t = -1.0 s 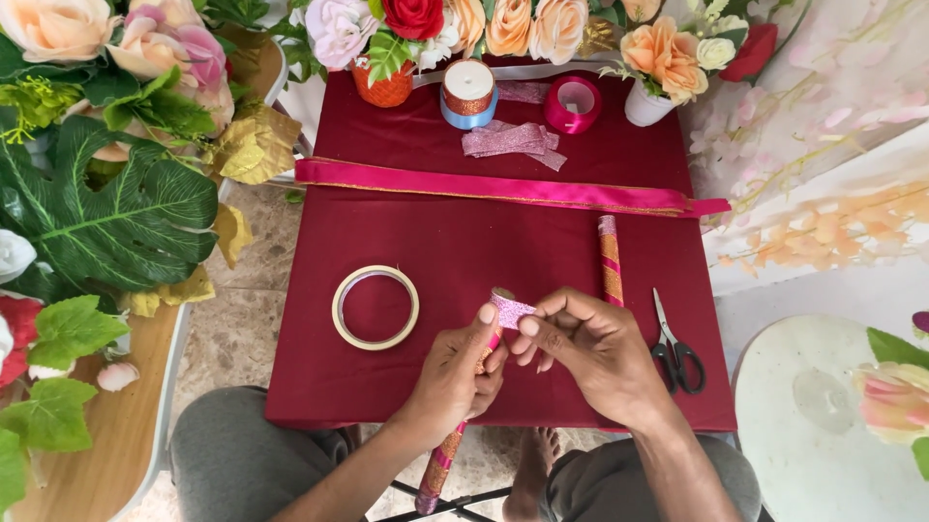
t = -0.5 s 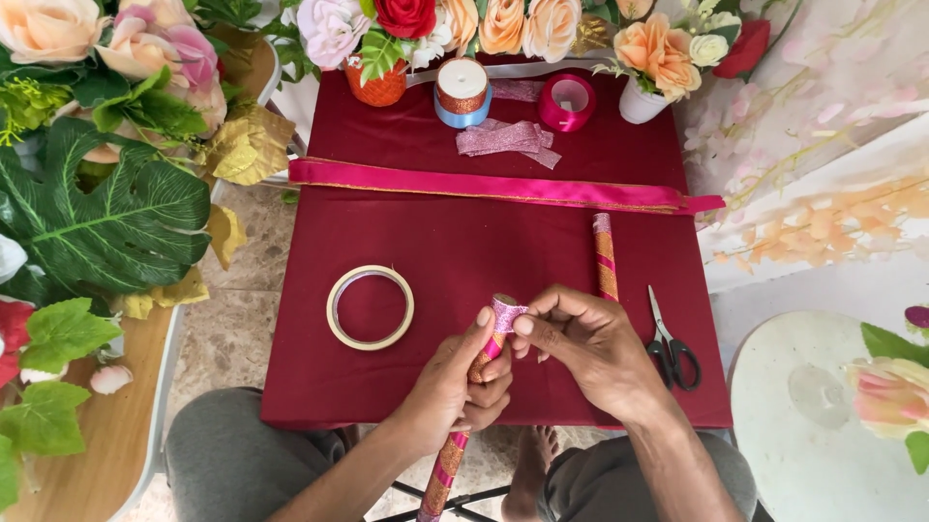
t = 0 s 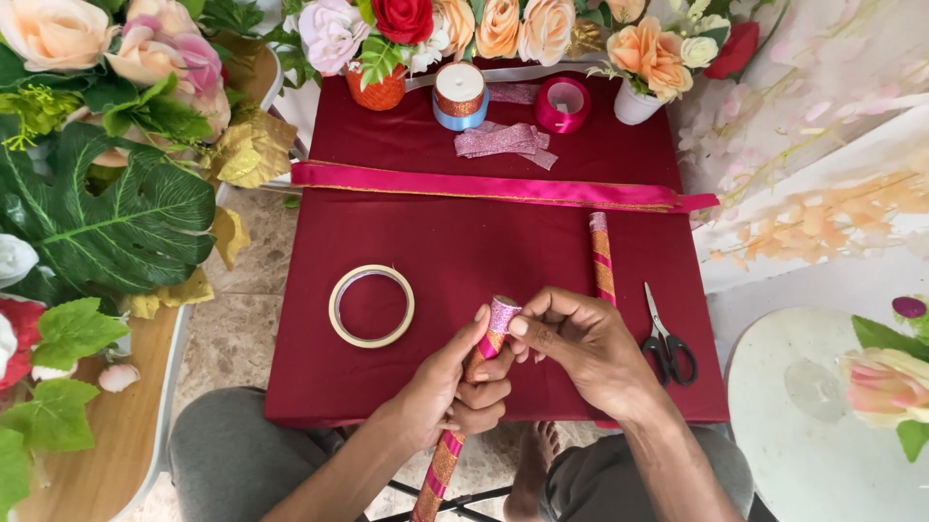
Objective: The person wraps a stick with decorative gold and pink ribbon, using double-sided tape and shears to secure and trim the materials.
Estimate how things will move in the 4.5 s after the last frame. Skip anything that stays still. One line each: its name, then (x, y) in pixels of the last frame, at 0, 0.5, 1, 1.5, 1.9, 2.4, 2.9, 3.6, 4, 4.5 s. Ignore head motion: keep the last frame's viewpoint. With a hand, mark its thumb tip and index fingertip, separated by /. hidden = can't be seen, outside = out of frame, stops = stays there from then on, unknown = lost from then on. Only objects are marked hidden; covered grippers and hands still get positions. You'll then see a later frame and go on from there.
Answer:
stick wrapped in gold and pink ribbon: (459, 419) (456, 422) (488, 438) (503, 440) (508, 440) (506, 443) (514, 443) (509, 443) (505, 446) (498, 453)
left hand: (482, 307)/(476, 376) (487, 313)/(470, 379) (552, 363)/(553, 409) (575, 373)/(552, 414) (573, 371)/(554, 415) (575, 375)/(556, 417) (580, 379)/(569, 411) (581, 367)/(568, 410) (579, 369)/(558, 412) (575, 385)/(564, 429)
right hand: (513, 327)/(511, 335) (515, 332)/(497, 294) (564, 369)/(560, 337) (671, 413)/(662, 395) (801, 511)/(783, 500) (787, 497)/(782, 498) (761, 475)/(756, 468) (597, 377)/(592, 379) (590, 372)/(591, 377) (589, 391)/(590, 344)

